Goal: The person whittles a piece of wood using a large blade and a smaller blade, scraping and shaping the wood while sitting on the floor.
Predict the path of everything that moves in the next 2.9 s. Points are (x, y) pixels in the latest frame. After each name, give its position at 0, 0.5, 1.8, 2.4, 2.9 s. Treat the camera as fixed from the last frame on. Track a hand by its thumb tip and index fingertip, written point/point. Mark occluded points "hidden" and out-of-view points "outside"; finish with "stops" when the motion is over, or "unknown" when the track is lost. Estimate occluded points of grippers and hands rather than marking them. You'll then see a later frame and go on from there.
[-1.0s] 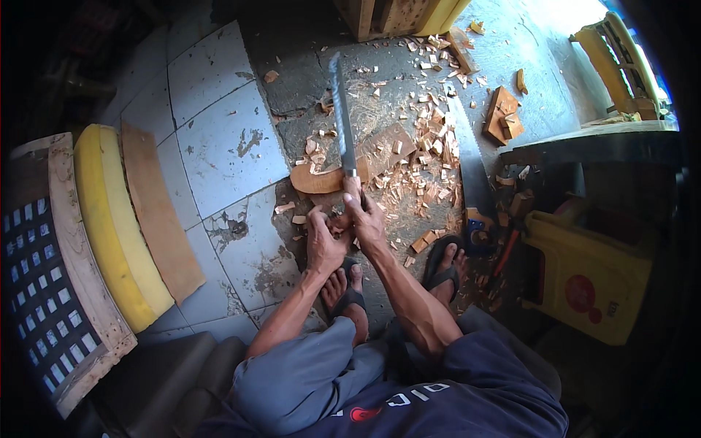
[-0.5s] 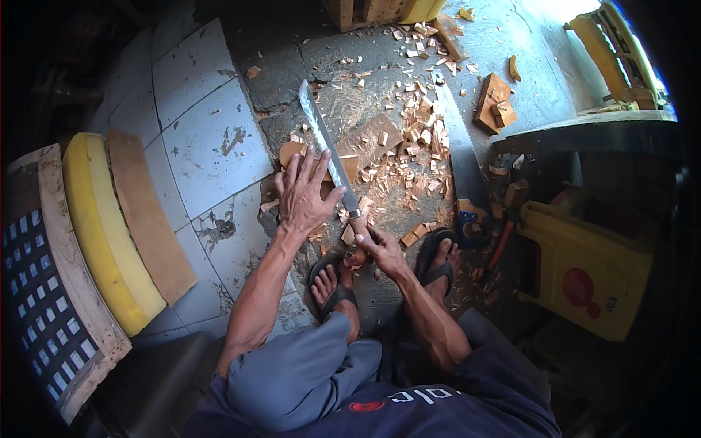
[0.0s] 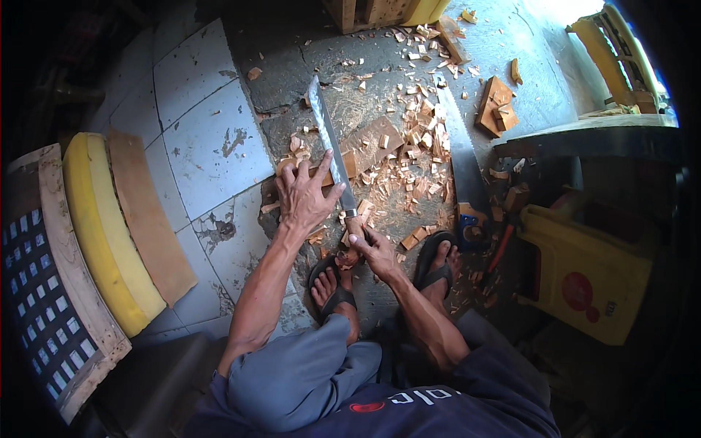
right hand: (350, 236)/(351, 226) (350, 236)/(350, 225) (356, 163)/(359, 160) stops

